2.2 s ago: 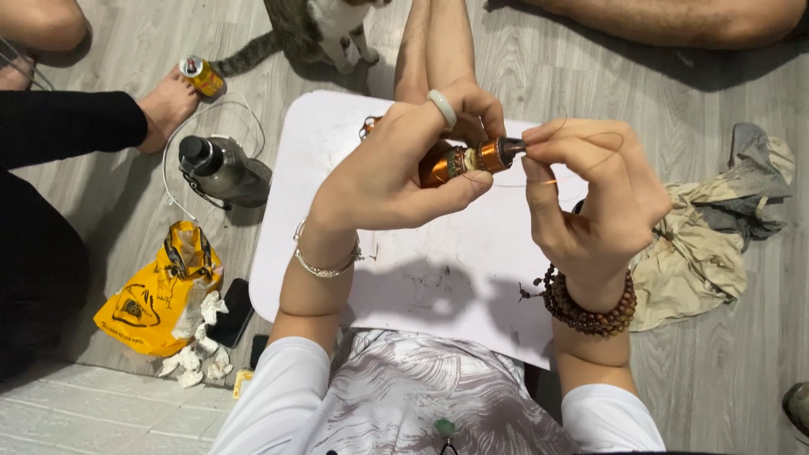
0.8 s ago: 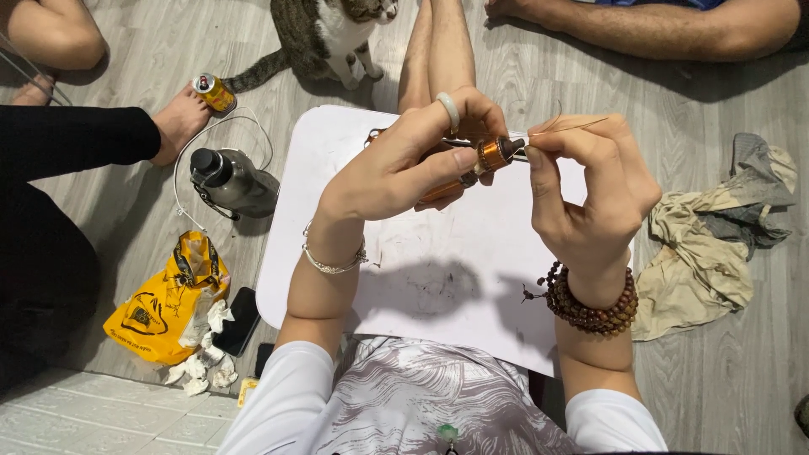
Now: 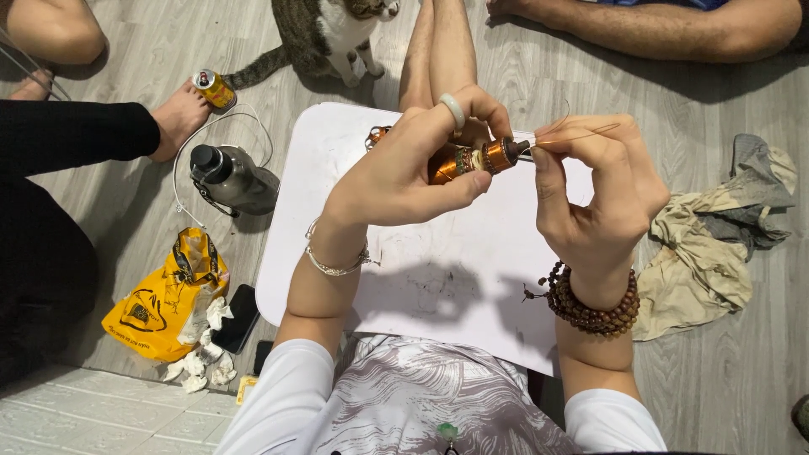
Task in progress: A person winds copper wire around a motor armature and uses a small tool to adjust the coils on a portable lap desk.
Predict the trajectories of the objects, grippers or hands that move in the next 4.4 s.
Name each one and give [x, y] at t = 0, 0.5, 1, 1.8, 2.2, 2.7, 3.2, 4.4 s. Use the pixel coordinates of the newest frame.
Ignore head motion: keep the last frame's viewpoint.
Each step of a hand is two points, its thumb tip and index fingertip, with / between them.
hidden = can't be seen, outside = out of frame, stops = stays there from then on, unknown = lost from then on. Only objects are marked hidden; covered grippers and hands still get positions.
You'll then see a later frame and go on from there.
copper-wound motor armature: [465, 161] [459, 169] [452, 164] [439, 148] [432, 141] [416, 135] [411, 133] [467, 196]
thin copper wire strand: [579, 133] [572, 83] [544, 43] [556, 99] [535, 105] [551, 97] hidden hidden
left hand: [482, 182]/[505, 138] [484, 196]/[503, 151] [472, 189]/[492, 141] [471, 170]/[480, 124] [466, 150]/[476, 119] [446, 145]/[456, 130] [447, 143]/[456, 122] [494, 209]/[494, 183]
right hand: [533, 139]/[550, 136] [535, 135]/[550, 132] [521, 136]/[529, 131] [549, 111]/[553, 110] [542, 108]/[543, 105] [570, 93]/[577, 89] [718, 141]/[769, 29] [512, 168]/[520, 165]

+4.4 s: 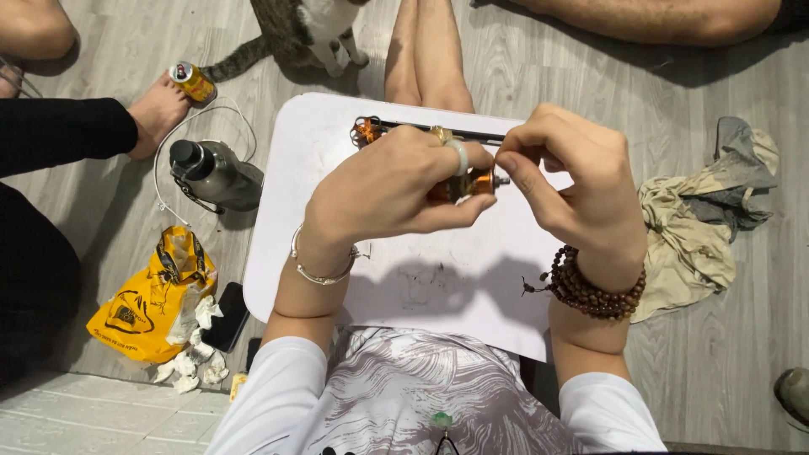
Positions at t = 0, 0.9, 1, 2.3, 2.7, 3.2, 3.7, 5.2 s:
copper-wound motor armature: [455, 187] [449, 163] [449, 167] [445, 166] [440, 168] [439, 169] [444, 164] [404, 153]
left hand: [483, 200]/[483, 173] [491, 184]/[489, 146] [491, 191]/[491, 150] [467, 183]/[479, 166] [469, 128]/[483, 169] [467, 130]/[478, 173] [478, 173]/[474, 176] [432, 161]/[409, 164]
right hand: [500, 158]/[508, 154] [505, 156]/[513, 154] [503, 159]/[510, 154] [491, 140]/[500, 141] [493, 128]/[501, 132] [490, 132]/[498, 134] [492, 128]/[489, 132] [637, 66]/[639, 67]

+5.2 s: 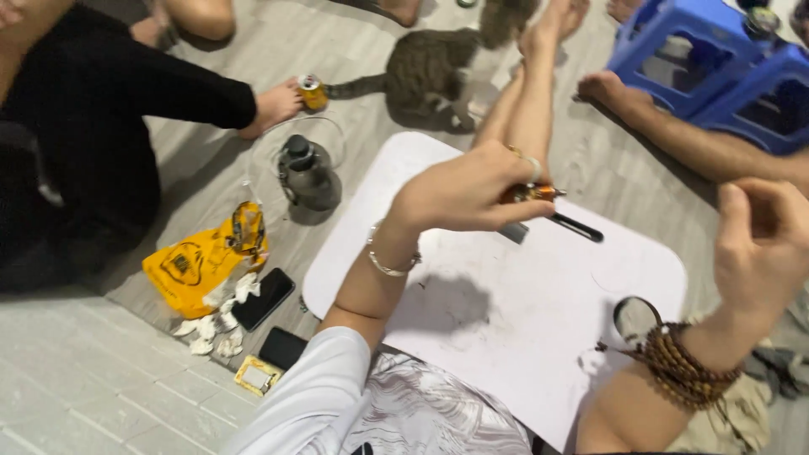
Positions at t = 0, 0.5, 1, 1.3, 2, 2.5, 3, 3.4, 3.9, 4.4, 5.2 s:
copper-wound motor armature: [518, 195] [508, 187] [529, 191] [538, 199] [538, 189] [549, 198] [555, 198] [564, 185] [555, 194] [547, 187] [433, 50]
left hand: [544, 209]/[517, 205] [545, 201]/[495, 195] [560, 202]/[528, 201] [561, 210]/[530, 208] [568, 209]/[574, 192] [534, 225]/[617, 174] [546, 225]/[623, 179] [568, 211]/[627, 164] [552, 192]/[629, 143] [552, 183]/[625, 134] [414, 44]/outside

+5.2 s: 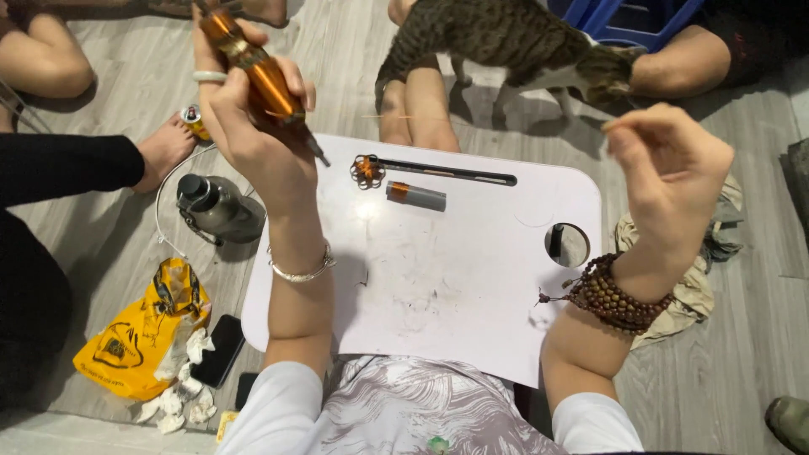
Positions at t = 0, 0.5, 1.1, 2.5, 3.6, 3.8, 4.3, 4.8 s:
copper-wound motor armature: [259, 76] [409, 226] [411, 228] [413, 200] [409, 185] [413, 152] [440, 110] [459, 154]
white lap desk: [425, 258] [428, 257] [430, 245] [421, 223] stops
left hand: [235, 77]/[214, 10] [418, 242]/[424, 203] [421, 245]/[428, 212] [406, 187]/[414, 161] [405, 182]/[411, 131] [406, 156]/[402, 92] [451, 120]/[373, 50] [442, 165]/[457, 128]
right hand: [608, 131]/[611, 122] [588, 226]/[620, 202] [584, 224]/[578, 233] [428, 215]/[426, 208] [433, 206]/[431, 201] [447, 206]/[439, 204] [484, 192]/[455, 159] [521, 136]/[519, 166]

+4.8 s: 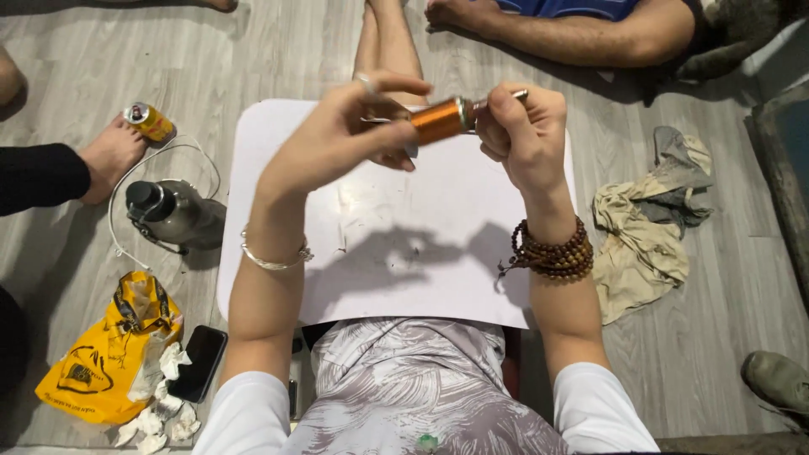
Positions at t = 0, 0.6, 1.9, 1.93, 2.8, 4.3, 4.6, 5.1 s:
copper-wound motor armature: [432, 123] [420, 147] [413, 130] [410, 125] [378, 97] [396, 102] [386, 121] [381, 148]
left hand: [414, 136]/[428, 92] [444, 174]/[450, 93] [449, 140]/[445, 103] [443, 132]/[440, 99] [414, 100]/[411, 81] [436, 111]/[433, 79] [427, 141]/[426, 93] [427, 173]/[413, 111]
right hand: [499, 97]/[499, 132] [466, 118]/[457, 119] [449, 116]/[447, 114] [451, 115]/[455, 103] [403, 154]/[411, 139] [404, 148]/[412, 110] [533, 36]/outside [417, 199]/[443, 163]

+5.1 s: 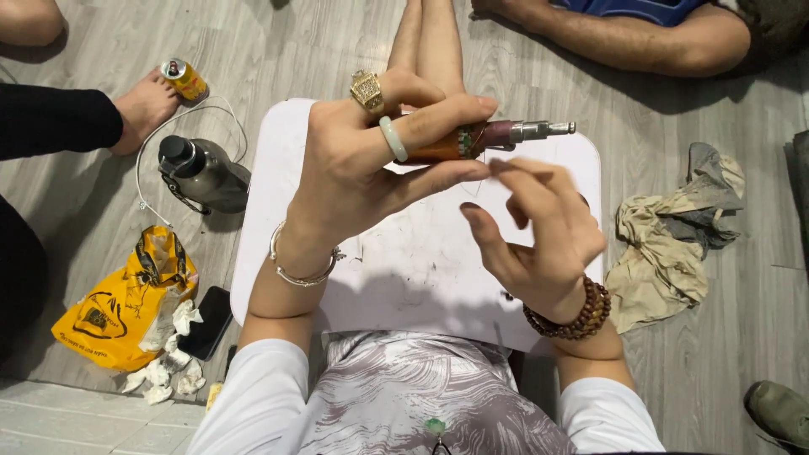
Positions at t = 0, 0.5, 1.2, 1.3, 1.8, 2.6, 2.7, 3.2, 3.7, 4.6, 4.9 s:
copper-wound motor armature: [442, 144] [433, 128] [430, 121] [435, 122] [446, 129] [463, 132] [459, 133] [489, 176] [487, 205] [487, 207] [500, 206]
left hand: [482, 175]/[485, 111] [475, 164]/[474, 95] [475, 153]/[474, 83] [480, 157]/[482, 83] [486, 155]/[487, 96] [489, 160]/[490, 105] [486, 164]/[488, 92] [504, 166]/[504, 139] [505, 210]/[501, 170] [517, 199]/[524, 211] [532, 192]/[528, 165]
right hand: [463, 199]/[497, 167] [474, 183]/[470, 186] [503, 165]/[505, 167] [494, 163]/[498, 170] [543, 193]/[547, 149] [500, 164]/[490, 151] [502, 166]/[499, 154] [517, 183]/[519, 173] [513, 201]/[530, 189] [540, 207]/[545, 195] [540, 191]/[548, 179]

